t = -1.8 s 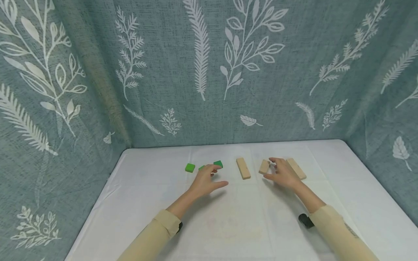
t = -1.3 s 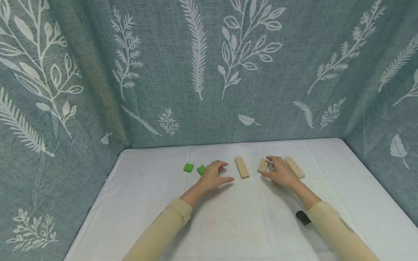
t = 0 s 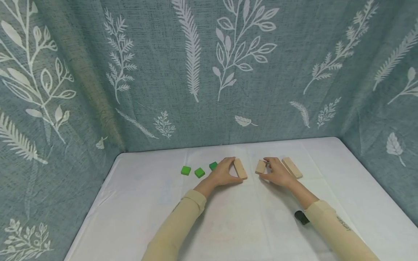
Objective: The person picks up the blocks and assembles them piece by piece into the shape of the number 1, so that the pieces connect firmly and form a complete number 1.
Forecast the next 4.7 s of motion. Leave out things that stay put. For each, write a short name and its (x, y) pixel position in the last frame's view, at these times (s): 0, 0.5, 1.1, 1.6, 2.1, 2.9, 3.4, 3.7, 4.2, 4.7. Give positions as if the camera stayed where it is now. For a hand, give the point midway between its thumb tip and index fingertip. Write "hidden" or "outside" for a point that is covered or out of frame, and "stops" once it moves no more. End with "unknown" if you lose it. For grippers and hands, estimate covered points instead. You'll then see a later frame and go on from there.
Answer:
long wooden block: (240, 169) (243, 176) (243, 178) (243, 179) (240, 180) (234, 189) (234, 201) (235, 210) (235, 223) (237, 229)
left hand: (230, 167) (228, 171) (229, 172) (227, 175) (224, 178) (218, 188) (217, 201) (217, 210) (218, 223) (219, 228)

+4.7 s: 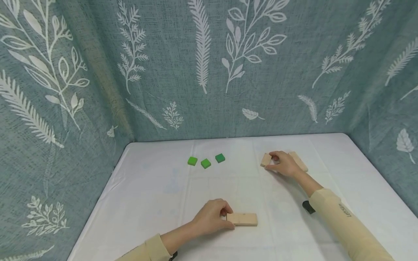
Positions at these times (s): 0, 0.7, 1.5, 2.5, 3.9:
short wooden block: (266, 160) (266, 160) (266, 160) (266, 160) (260, 170)
right hand: (258, 159) (258, 158) (258, 159) (258, 159) (252, 168)

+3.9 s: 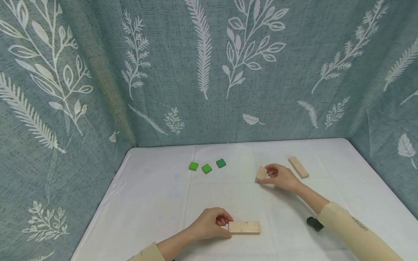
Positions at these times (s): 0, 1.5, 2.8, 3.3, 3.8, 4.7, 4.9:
short wooden block: (261, 175) (248, 194) (242, 210) stops
right hand: (253, 173) (241, 191) (235, 206) stops

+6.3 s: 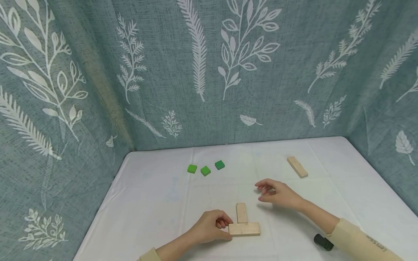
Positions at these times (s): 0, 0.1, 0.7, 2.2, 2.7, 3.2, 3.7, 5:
right hand: (248, 190) (249, 188) (258, 175) (288, 158) (290, 161) (289, 165) (287, 164) (284, 166)

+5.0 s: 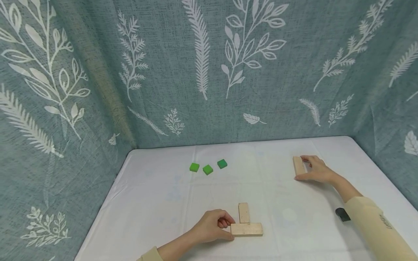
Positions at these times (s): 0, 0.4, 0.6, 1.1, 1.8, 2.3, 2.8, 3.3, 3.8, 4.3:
long wooden block: (299, 167) (299, 167) (299, 168) (297, 167) (285, 169) (276, 173) (265, 176) (255, 181) (248, 185) (244, 188)
right hand: (287, 165) (286, 165) (286, 165) (286, 164) (275, 166) (266, 170) (255, 174) (245, 178) (239, 182) (234, 185)

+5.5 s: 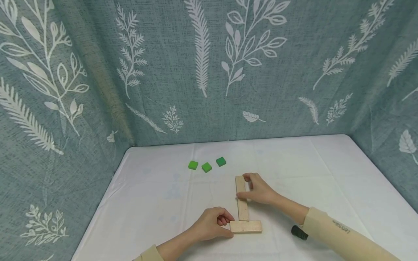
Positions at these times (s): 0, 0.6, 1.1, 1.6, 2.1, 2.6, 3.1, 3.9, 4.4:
right hand: (231, 183) (232, 182) (234, 181) (235, 176) (233, 173) (229, 170) (227, 167) (222, 163) (218, 162)

